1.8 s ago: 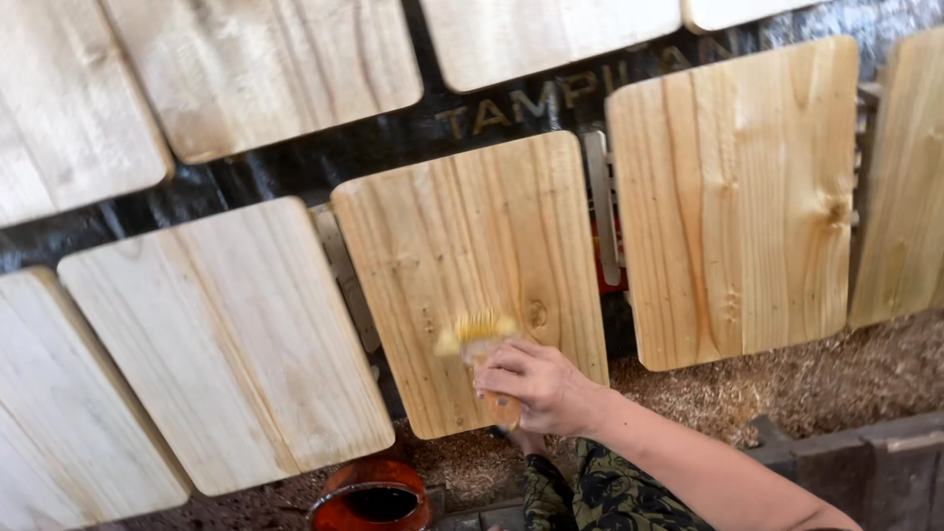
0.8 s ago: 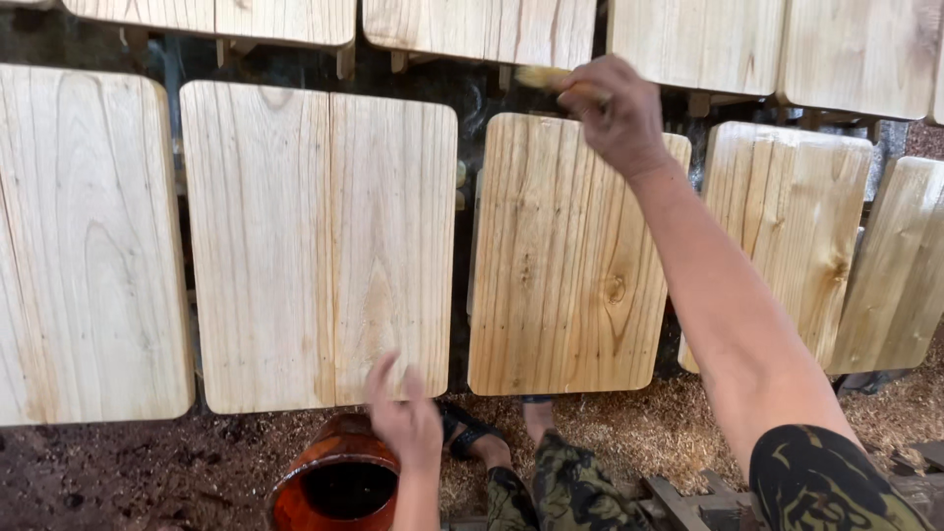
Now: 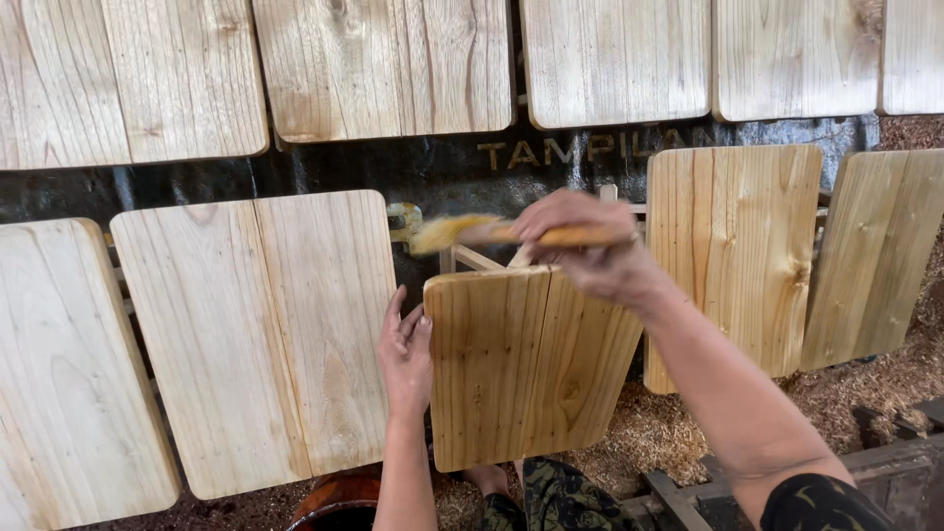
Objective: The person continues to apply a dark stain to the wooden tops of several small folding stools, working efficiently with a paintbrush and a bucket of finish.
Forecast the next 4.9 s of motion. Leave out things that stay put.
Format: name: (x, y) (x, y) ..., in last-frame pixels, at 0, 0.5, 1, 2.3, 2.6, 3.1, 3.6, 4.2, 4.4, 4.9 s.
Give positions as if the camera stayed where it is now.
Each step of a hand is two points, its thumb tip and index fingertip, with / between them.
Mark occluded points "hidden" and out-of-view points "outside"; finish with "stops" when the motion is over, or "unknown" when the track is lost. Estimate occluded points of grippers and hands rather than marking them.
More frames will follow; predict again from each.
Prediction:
wooden-handled paintbrush: (509, 235) (547, 224) (532, 273) (755, 259) (578, 256) (471, 257) (661, 254) (372, 305) (406, 296) (730, 229)
left hand: (419, 321)/(398, 288) (423, 329)/(397, 307) (429, 340)/(399, 317) (425, 346)/(393, 327) (424, 344)/(393, 325) (426, 344)/(391, 328) (427, 342)/(389, 325) (438, 348)/(393, 322) (434, 345)/(386, 314) (426, 301)/(388, 279)
right hand: (515, 255)/(515, 253) (558, 223)/(558, 212) (552, 284)/(542, 276) (774, 248)/(778, 240) (609, 258)/(606, 247) (484, 264)/(478, 247) (678, 255)/(679, 236) (384, 309)/(379, 294) (421, 312)/(404, 313) (749, 225)/(754, 218)

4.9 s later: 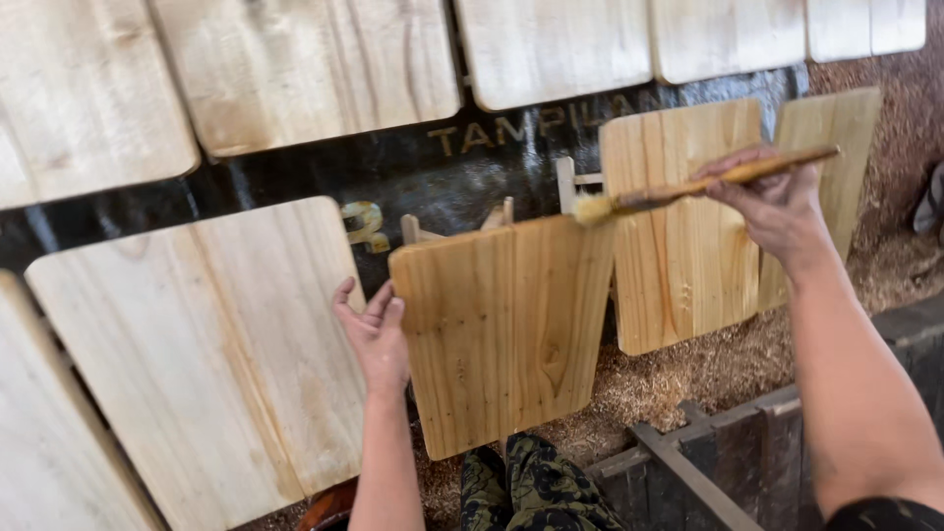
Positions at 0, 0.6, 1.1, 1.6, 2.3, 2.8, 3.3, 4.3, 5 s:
wooden-handled paintbrush: (686, 190) (713, 196) (793, 74) (815, 137) (704, 185) (721, 162) (861, 137) (815, 329) outside
wooden folding stool with round knot: (504, 332) (480, 291) stops
wooden folding stool with edge knot: (686, 229) (686, 229) (675, 213) (690, 275) (691, 295) (688, 288) (674, 288) (724, 189) (724, 189)
left hand: (396, 300)/(354, 283) (438, 203)/(402, 190) (590, 156)/(560, 125) (640, 242)/(621, 225) (645, 233)/(571, 224) (640, 228)/(572, 220) (643, 236)/(576, 224) (671, 234)/(628, 203) outside
right hand: (704, 184)/(707, 177) (740, 188)/(742, 182) (792, 71)/(805, 65) (825, 150)/(832, 136) (733, 198)/(723, 193) (737, 164)/(713, 172) (874, 139)/(865, 135) (831, 320)/(838, 317) outside

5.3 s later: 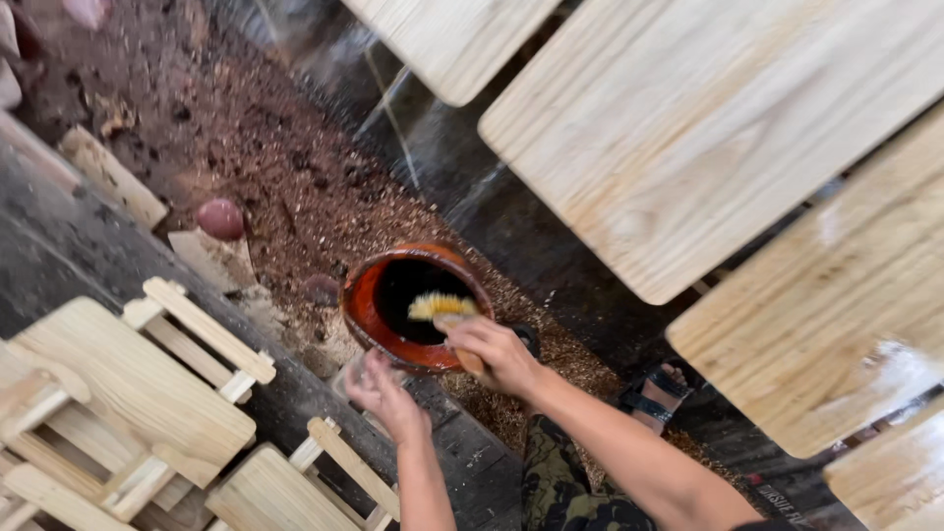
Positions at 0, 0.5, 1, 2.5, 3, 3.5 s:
wooden-handled paintbrush: (457, 330) (438, 330) (453, 286) (686, 177) (609, 126) (687, 270)
orange bucket of stain: (417, 305) (425, 300) (402, 290) (289, 140) (293, 128) (289, 131)
left hand: (370, 359)/(355, 359) (376, 358)/(386, 337) (318, 350)/(337, 336) (184, 154)/(176, 155) (176, 125)/(189, 137) (198, 133)/(197, 134)
right hand: (458, 356)/(451, 341) (438, 351)/(429, 338) (476, 260)/(479, 256) (651, 214)/(658, 218) (588, 153)/(602, 164) (661, 296)/(662, 303)

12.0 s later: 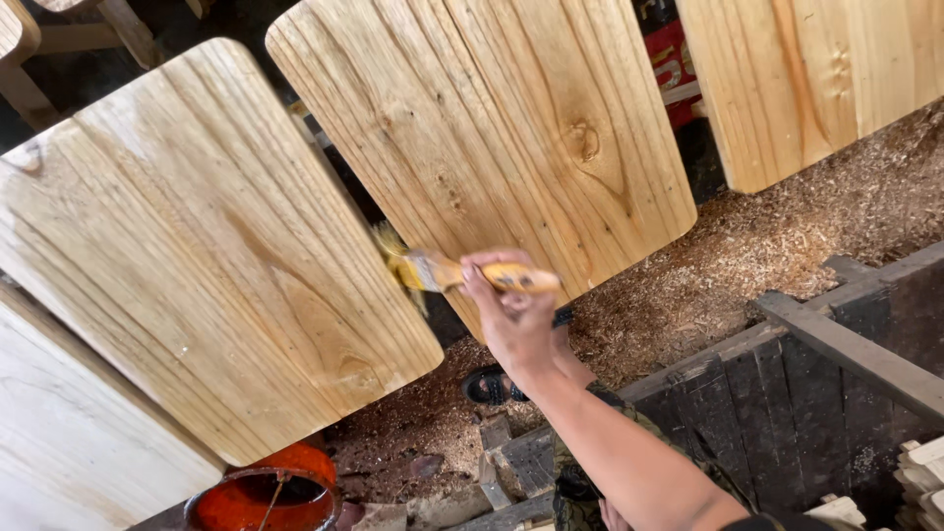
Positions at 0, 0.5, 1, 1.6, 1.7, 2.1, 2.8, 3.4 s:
wooden-handled paintbrush: (454, 274) (421, 254) (319, 256) (86, 170) outside outside outside outside
wooden folding stool with center streak: (214, 251) (214, 251) (214, 251) (214, 251) (214, 251) (239, 285) (295, 366) (296, 366)
right hand: (461, 278)/(465, 270) (427, 259)/(424, 248) (342, 279)/(318, 290) (59, 175)/(95, 172) outside outside outside outside

